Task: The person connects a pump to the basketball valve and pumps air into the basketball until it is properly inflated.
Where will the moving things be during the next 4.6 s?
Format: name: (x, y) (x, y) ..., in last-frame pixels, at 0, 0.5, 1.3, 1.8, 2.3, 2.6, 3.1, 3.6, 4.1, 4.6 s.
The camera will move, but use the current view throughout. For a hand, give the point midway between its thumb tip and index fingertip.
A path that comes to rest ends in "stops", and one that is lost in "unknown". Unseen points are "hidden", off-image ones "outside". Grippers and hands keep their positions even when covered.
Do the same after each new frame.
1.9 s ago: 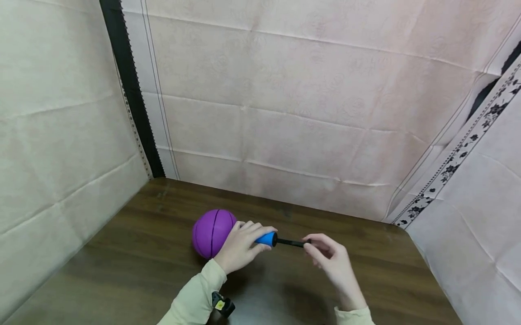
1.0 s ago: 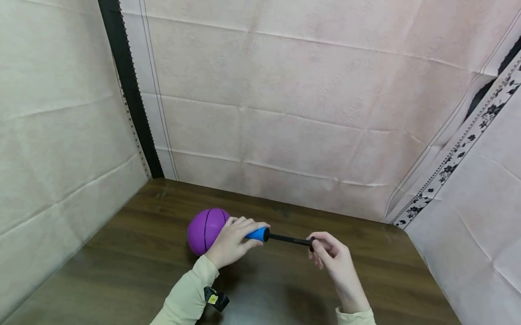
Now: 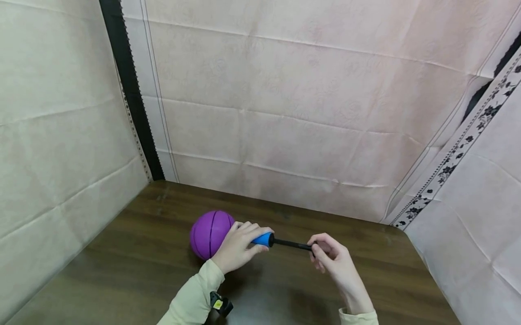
left hand: (271, 241) (277, 248) (278, 249) (271, 240) (272, 244) (265, 240) (273, 247) (267, 234) (271, 242) (272, 241)
right hand: (306, 245) (288, 248) (282, 251) (300, 249) (294, 247) (306, 246) (283, 249) (300, 248) (284, 249) (298, 244)

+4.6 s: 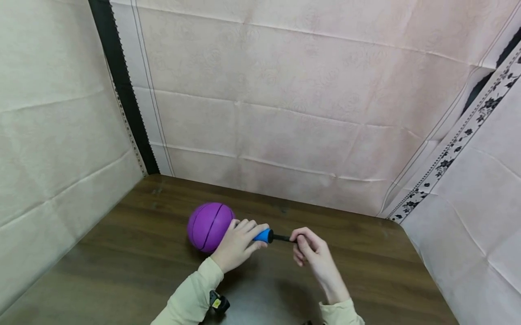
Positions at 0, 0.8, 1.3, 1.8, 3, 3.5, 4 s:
right hand: (293, 240) (309, 238) (276, 241) (307, 240) (289, 242) (280, 249) (288, 255)

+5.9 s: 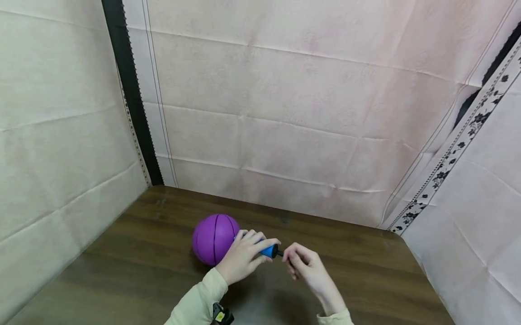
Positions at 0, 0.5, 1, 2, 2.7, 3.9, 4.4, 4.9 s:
left hand: (275, 251) (269, 245) (274, 251) (275, 250) (267, 242) (272, 247) (267, 245) (267, 248)
right hand: (287, 257) (304, 253) (282, 257) (287, 250) (306, 250) (286, 251) (296, 250) (278, 250)

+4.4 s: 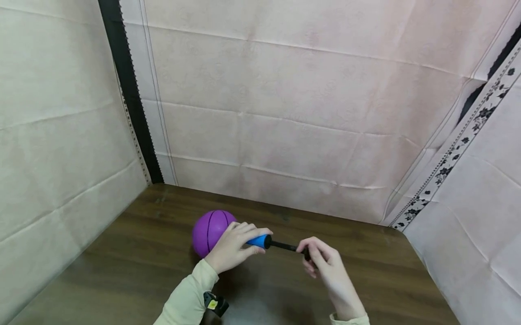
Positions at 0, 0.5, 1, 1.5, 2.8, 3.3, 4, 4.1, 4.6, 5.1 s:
blue and black hand pump: (263, 241) (259, 244) (257, 240) (256, 250) (257, 250) (259, 242) (261, 243) (259, 239) (260, 246) (258, 240)
left hand: (269, 243) (268, 246) (260, 244) (268, 253) (267, 254) (257, 243) (262, 244) (259, 241) (267, 250) (256, 240)
right hand: (299, 248) (280, 249) (299, 250) (277, 254) (279, 254) (299, 253) (295, 249) (304, 249) (276, 251) (303, 255)

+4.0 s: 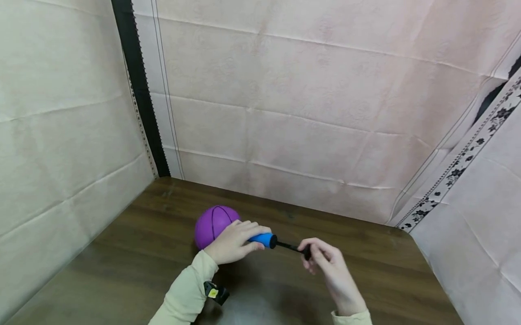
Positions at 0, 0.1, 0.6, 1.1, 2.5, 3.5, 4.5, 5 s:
left hand: (267, 241) (264, 238) (272, 247) (262, 237) (275, 252) (275, 251) (272, 243) (269, 239)
right hand: (301, 248) (310, 248) (281, 249) (309, 253) (281, 259) (280, 256) (279, 248) (309, 248)

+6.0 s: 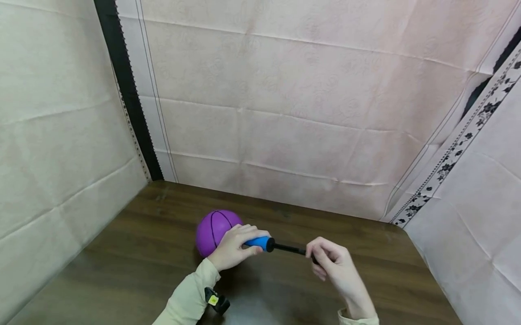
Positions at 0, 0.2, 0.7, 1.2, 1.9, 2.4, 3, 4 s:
right hand: (305, 252) (284, 248) (299, 247) (279, 247) (302, 244) (275, 250) (298, 250) (293, 246)

